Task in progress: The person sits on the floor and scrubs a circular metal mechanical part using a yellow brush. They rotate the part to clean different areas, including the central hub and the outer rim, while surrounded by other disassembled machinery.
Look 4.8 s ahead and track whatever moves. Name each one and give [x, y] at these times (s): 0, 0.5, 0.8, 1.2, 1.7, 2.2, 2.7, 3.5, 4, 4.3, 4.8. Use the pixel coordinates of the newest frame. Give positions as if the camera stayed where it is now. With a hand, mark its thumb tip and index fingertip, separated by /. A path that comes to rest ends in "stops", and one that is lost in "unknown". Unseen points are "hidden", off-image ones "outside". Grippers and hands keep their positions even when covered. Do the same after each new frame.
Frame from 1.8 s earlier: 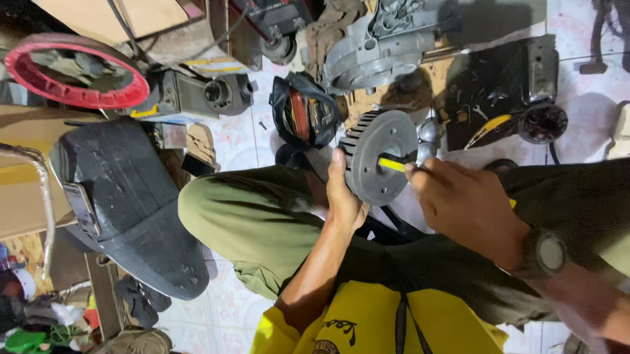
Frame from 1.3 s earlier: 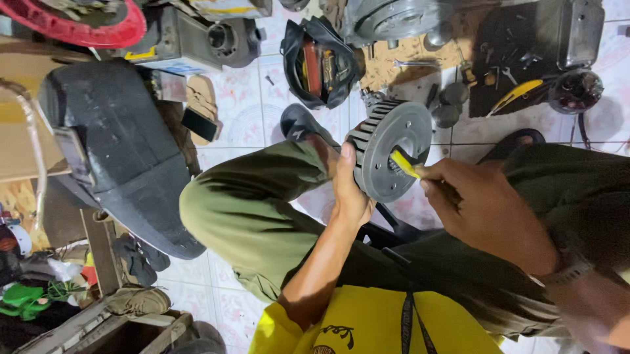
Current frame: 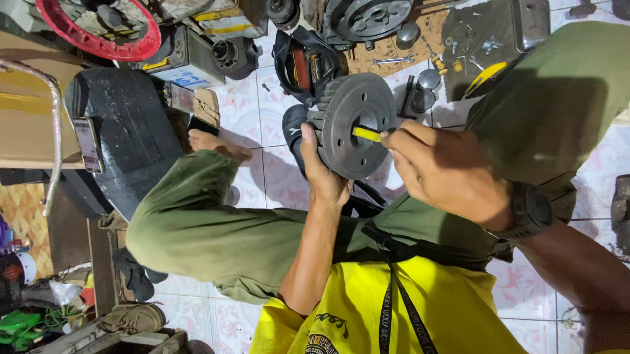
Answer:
round finned metal pulley: [354, 126] [358, 121] [360, 121] [359, 122] [357, 121] [356, 119] [357, 122] [361, 120] [363, 111] [355, 106] [350, 83]
yellow brush: [376, 137] [378, 134] [379, 133] [378, 134] [375, 134] [376, 134] [377, 139] [380, 128] [386, 117] [381, 111] [373, 75]
left hand: [300, 128]/[335, 106] [301, 123]/[335, 102] [302, 123]/[337, 102] [303, 124]/[340, 103] [303, 121]/[340, 101] [305, 125]/[338, 100] [309, 126]/[342, 105] [312, 123]/[345, 100] [321, 93]/[344, 100] [306, 95]/[337, 82] [300, 63]/[343, 62]
right hand: [396, 153]/[396, 160] [396, 150]/[397, 154] [396, 150]/[397, 153] [393, 149]/[394, 151] [392, 149]/[391, 151] [391, 151]/[390, 142] [393, 157]/[392, 146] [399, 146]/[399, 144] [403, 136]/[401, 144] [400, 128]/[397, 127] [394, 84]/[391, 83]

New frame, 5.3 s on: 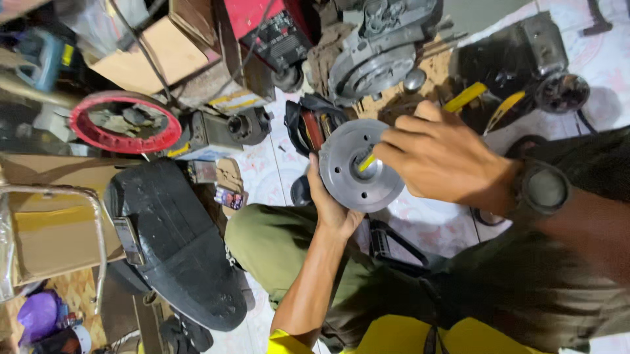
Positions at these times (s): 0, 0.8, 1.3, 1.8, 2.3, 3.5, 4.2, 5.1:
round finned metal pulley: [362, 165] [362, 160] [353, 154] [355, 152] [350, 153] [327, 152] [328, 153] [333, 153]
yellow brush: [371, 159] [375, 118] [353, 151] [354, 145] [353, 137] [332, 143] [333, 139] [332, 149]
left hand: [308, 156]/[352, 144] [312, 153]/[356, 139] [306, 154]/[349, 142] [307, 153]/[352, 140] [302, 155]/[344, 137] [280, 158]/[319, 142] [280, 160]/[315, 143] [284, 160]/[323, 143]
right hand: [391, 159]/[389, 161] [392, 115]/[398, 128] [376, 155]/[369, 155] [361, 151]/[369, 151] [368, 146]/[374, 150] [338, 149]/[353, 157] [338, 147]/[354, 153] [340, 159]/[355, 166]

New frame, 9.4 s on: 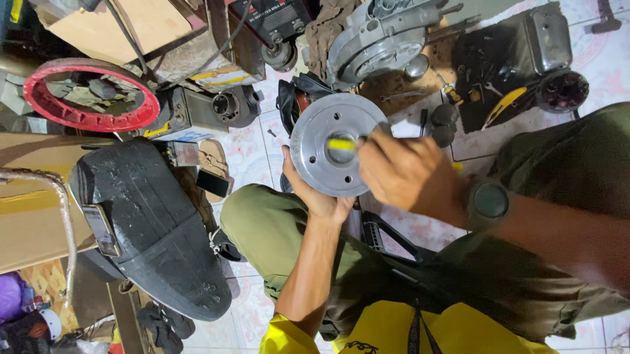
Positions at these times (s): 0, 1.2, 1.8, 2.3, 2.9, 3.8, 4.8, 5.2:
left hand: [289, 156]/[326, 138] [282, 158]/[318, 134] [283, 160]/[312, 130] [281, 161]/[311, 128] [286, 160]/[317, 127] [279, 155]/[318, 131] stops
right hand: [360, 161]/[371, 162] [355, 164]/[366, 168] [364, 156]/[376, 168] [366, 155]/[375, 165] [363, 153]/[376, 170] [358, 144]/[372, 162] [350, 152]/[372, 171] [355, 156]/[372, 168]

